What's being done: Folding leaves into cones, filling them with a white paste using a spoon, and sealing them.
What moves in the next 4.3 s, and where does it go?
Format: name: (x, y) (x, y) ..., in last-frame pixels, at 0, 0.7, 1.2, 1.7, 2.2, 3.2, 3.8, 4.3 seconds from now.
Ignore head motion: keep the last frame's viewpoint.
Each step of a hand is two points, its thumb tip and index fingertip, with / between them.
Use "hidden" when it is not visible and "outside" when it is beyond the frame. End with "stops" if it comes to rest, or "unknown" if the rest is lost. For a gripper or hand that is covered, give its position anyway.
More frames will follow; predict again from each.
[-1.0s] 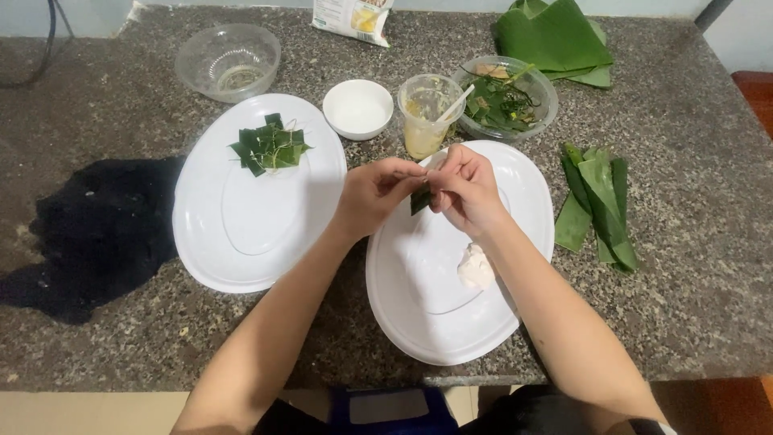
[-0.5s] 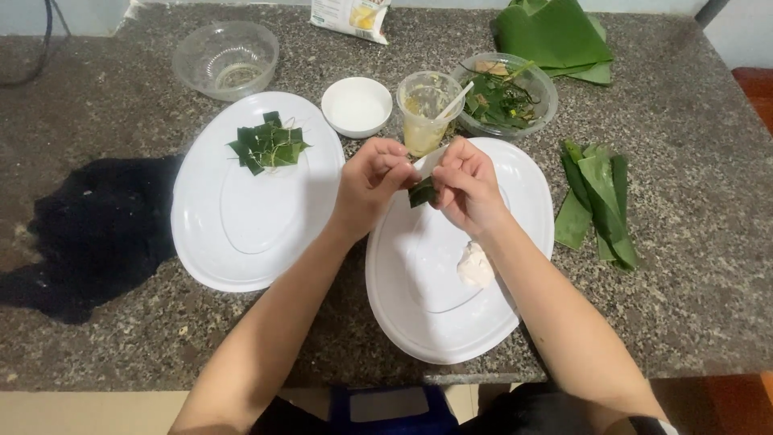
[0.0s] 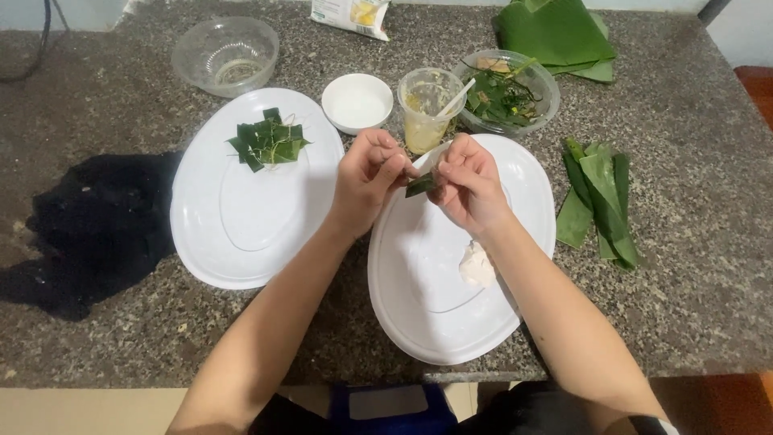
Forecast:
small folded green leaf parcel with tie: (420, 185) (415, 196) (417, 192) (413, 191) (351, 169) (236, 129) (242, 144) (242, 144)
left hand: (402, 154)/(397, 147) (414, 164)/(388, 142) (418, 162)/(396, 147) (405, 167)/(394, 149) (432, 173)/(418, 157) (213, 124)/(210, 112) (226, 120)/(221, 103) (308, 258)/(295, 252)
right hand: (442, 167)/(451, 164) (432, 183)/(439, 160) (434, 182)/(441, 158) (429, 172)/(432, 163) (444, 150)/(444, 151) (475, 126)/(469, 126) (474, 127)/(465, 126) (437, 161)/(442, 122)

